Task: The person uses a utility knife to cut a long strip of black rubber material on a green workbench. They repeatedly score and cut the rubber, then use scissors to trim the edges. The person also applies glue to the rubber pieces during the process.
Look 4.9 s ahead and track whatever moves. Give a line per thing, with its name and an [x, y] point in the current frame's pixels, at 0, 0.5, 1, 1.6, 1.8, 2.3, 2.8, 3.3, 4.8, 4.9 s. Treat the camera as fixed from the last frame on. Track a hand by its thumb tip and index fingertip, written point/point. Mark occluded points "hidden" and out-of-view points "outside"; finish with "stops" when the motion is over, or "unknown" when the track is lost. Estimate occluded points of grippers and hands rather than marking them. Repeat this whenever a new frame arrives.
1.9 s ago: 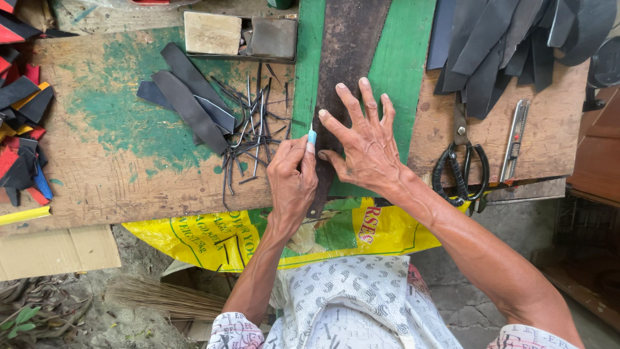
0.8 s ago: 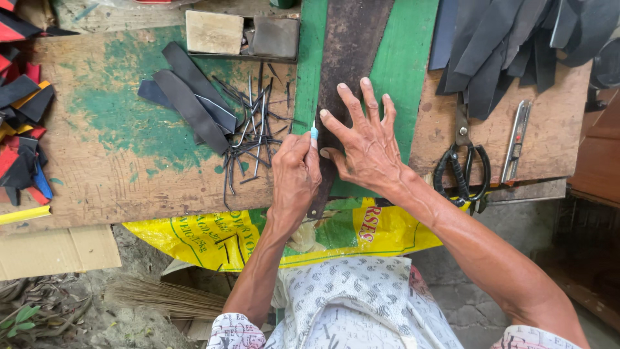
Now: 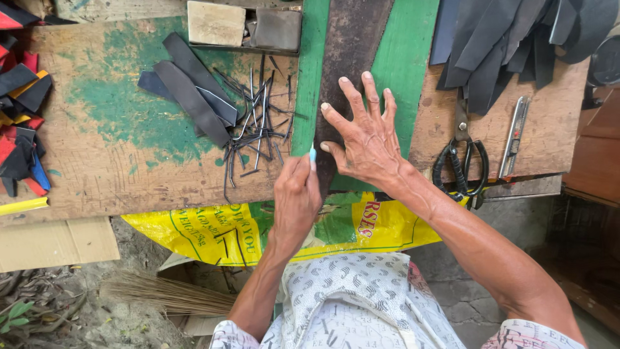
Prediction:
light blue utility knife: [313, 155] [262, 178] [298, 145] [302, 129] [312, 128] stops
left hand: [309, 172]/[314, 160] [269, 186]/[266, 176] [301, 149]/[290, 125] [301, 140]/[303, 131] [311, 138]/[314, 127] [313, 138]/[316, 129] [314, 136]/[314, 127] [311, 135]/[311, 123] [314, 139]/[316, 128] [311, 142]/[313, 133]

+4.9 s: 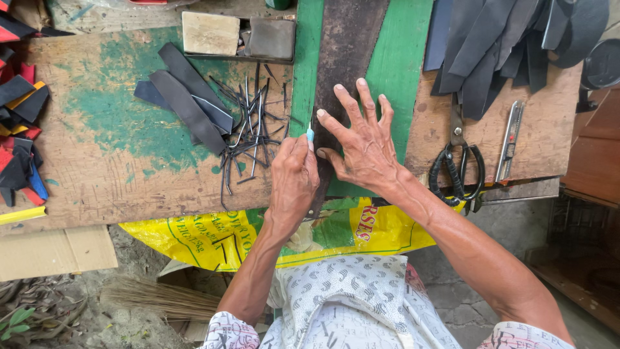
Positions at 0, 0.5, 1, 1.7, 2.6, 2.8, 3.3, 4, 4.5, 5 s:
light blue utility knife: [310, 135] [259, 106] [303, 112] [319, 92] [321, 92] [322, 93] [318, 94] [320, 89] [321, 93] [318, 102]
rusty saw blade: [344, 61] [349, 58] [349, 56] [354, 48] [353, 48] [356, 46] [356, 49] [353, 47] [355, 50] [356, 43]
left hand: [309, 149]/[310, 140] [275, 108]/[243, 81] [305, 122]/[307, 110] [321, 99]/[323, 94] [321, 106]/[322, 98] [321, 109]/[323, 98] [317, 104]/[317, 93] [320, 102]/[321, 94] [319, 106]/[321, 101] [317, 116]/[318, 110]
right hand: [325, 156]/[322, 116] [325, 156]/[322, 115] [331, 128]/[329, 78] [338, 120]/[331, 72] stops

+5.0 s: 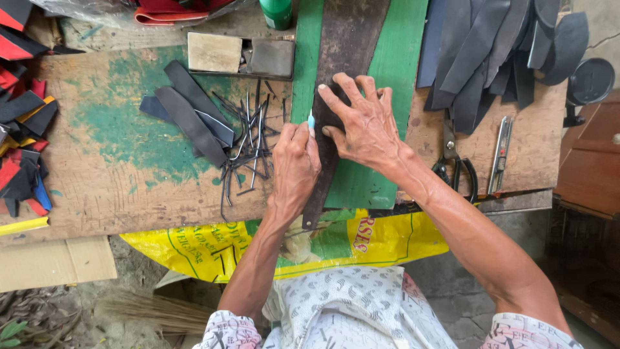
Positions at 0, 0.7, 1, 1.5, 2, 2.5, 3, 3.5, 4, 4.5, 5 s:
light blue utility knife: [311, 122] [311, 114] [312, 111] [313, 112] [282, 215] [196, 215] [262, 209] [239, 188] stops
rusty saw blade: [346, 68] [344, 72] [344, 73] [346, 69] [339, 70] [296, 95] [314, 84] [320, 71] stops
black rubber strip: hidden hidden hidden hidden hidden [316, 134] [342, 187] [334, 154] [296, 147] [288, 139] [290, 137]
black-handled scissors: [450, 161] [450, 161] [450, 161] [450, 161] [450, 161] [450, 161] [450, 161] [450, 161] [442, 158] [443, 187] [349, 240]
left hand: [310, 136]/[311, 129] [311, 121]/[311, 112] [313, 121]/[313, 120] [312, 125]/[313, 123] [297, 212]/[282, 201] [220, 214]/[200, 193] [272, 203]/[263, 195] [324, 197]/[294, 169] [300, 166]/[276, 146] [306, 172]/[292, 142] [314, 167]/[287, 130]
right hand: [330, 137]/[322, 93] [330, 137]/[322, 93] [331, 137]/[322, 93] [333, 135]/[324, 91] [325, 134]/[329, 89] [313, 120]/[331, 82] [349, 176]/[349, 152] [356, 182]/[356, 166] [422, 192]/[429, 182] [436, 221]/[435, 198] [338, 273]/[340, 267]

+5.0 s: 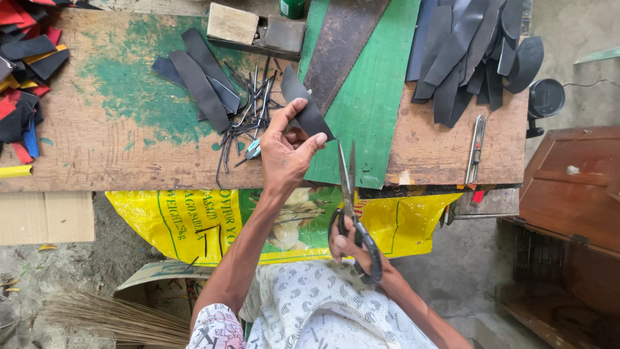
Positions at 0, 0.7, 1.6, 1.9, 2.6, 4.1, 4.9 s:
light blue utility knife: [254, 148] [254, 148] [254, 148] [254, 148] [254, 148] [300, 109] [261, 182]
black rubber strip: [306, 107] [308, 112] [309, 113] [310, 99] [334, 153] hidden hidden
black-handled scissors: [351, 213] [342, 205] [344, 207] [414, 171] [415, 132] [421, 153] [421, 153]
left hand: [325, 136]/[303, 101] [321, 143]/[305, 104] [321, 142]/[305, 103] [306, 136]/[288, 105] [331, 141]/[320, 114] [301, 123]/[292, 104] [280, 180]/[266, 169]
right hand: [340, 241]/[340, 242] [326, 227]/[340, 232] [327, 227]/[343, 235] [396, 182]/[417, 179] [395, 160]/[400, 139] [375, 153]/[372, 142] [345, 169]/[333, 157]

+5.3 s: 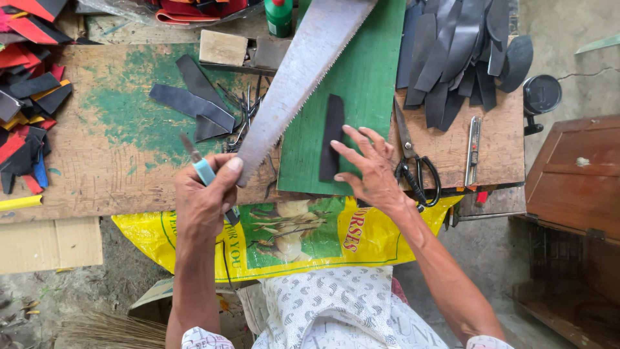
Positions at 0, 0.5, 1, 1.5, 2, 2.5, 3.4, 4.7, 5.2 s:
light blue utility knife: [204, 173] [228, 180] [282, 212] [280, 206] [279, 205] [279, 206] [282, 206] [214, 144] [239, 118]
rusty saw blade: [302, 68] [314, 74] [338, 78] [329, 77] [329, 78] [328, 79] [331, 77] [336, 48] [329, 70]
black rubber strip: [332, 138] [312, 137] [310, 124] hidden hidden hidden hidden hidden hidden
left hand: [234, 165]/[240, 162] [254, 174]/[258, 171] [302, 204]/[304, 202] [303, 202]/[306, 210] [303, 201]/[306, 210] [304, 203]/[307, 210] [303, 203]/[306, 212] [220, 159]/[222, 141] [241, 125]/[246, 114]
right hand: [339, 180]/[332, 144] [324, 160]/[319, 129] [318, 137]/[322, 105] [316, 132]/[318, 99] [318, 129]/[318, 98] [316, 136]/[317, 98] [312, 151]/[317, 98] [315, 148]/[319, 94] [311, 36]/[320, 0]

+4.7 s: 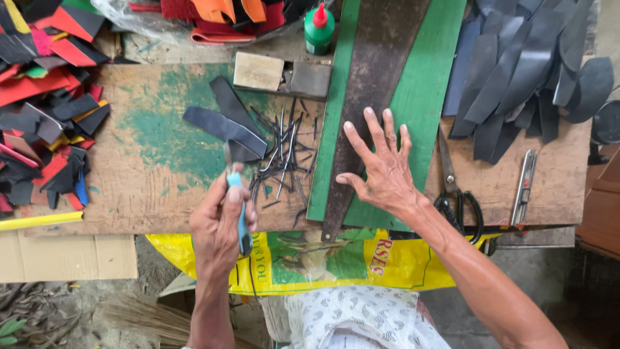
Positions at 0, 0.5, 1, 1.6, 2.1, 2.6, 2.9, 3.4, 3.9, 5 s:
light blue utility knife: [237, 199] [268, 168] [259, 179] [260, 186] [260, 184] [262, 183] [262, 183] [261, 181] [297, 107] [304, 85]
rusty saw blade: [370, 87] [360, 118] stops
green bottle with red nozzle: [319, 31] [319, 31] [350, 2] [353, 58] [352, 56] [350, 54] [351, 54] [350, 53] [355, 35] [321, 21]
left hand: [241, 194]/[244, 173] [264, 158]/[269, 145] [256, 168]/[261, 155] [257, 174]/[261, 159] [258, 173]/[262, 157] [259, 170]/[262, 154] [259, 170]/[263, 155] [257, 168]/[262, 153] [293, 120]/[289, 110] [298, 100]/[293, 104]
right hand: [337, 180]/[347, 126] [344, 68]/[357, 32] [341, 31]/outside [373, 66]/[327, 29] [375, 58]/[324, 28] [374, 57]/[325, 26] [374, 52]/[326, 23] [373, 53]/[329, 24] [362, 41]/outside [356, 21]/outside

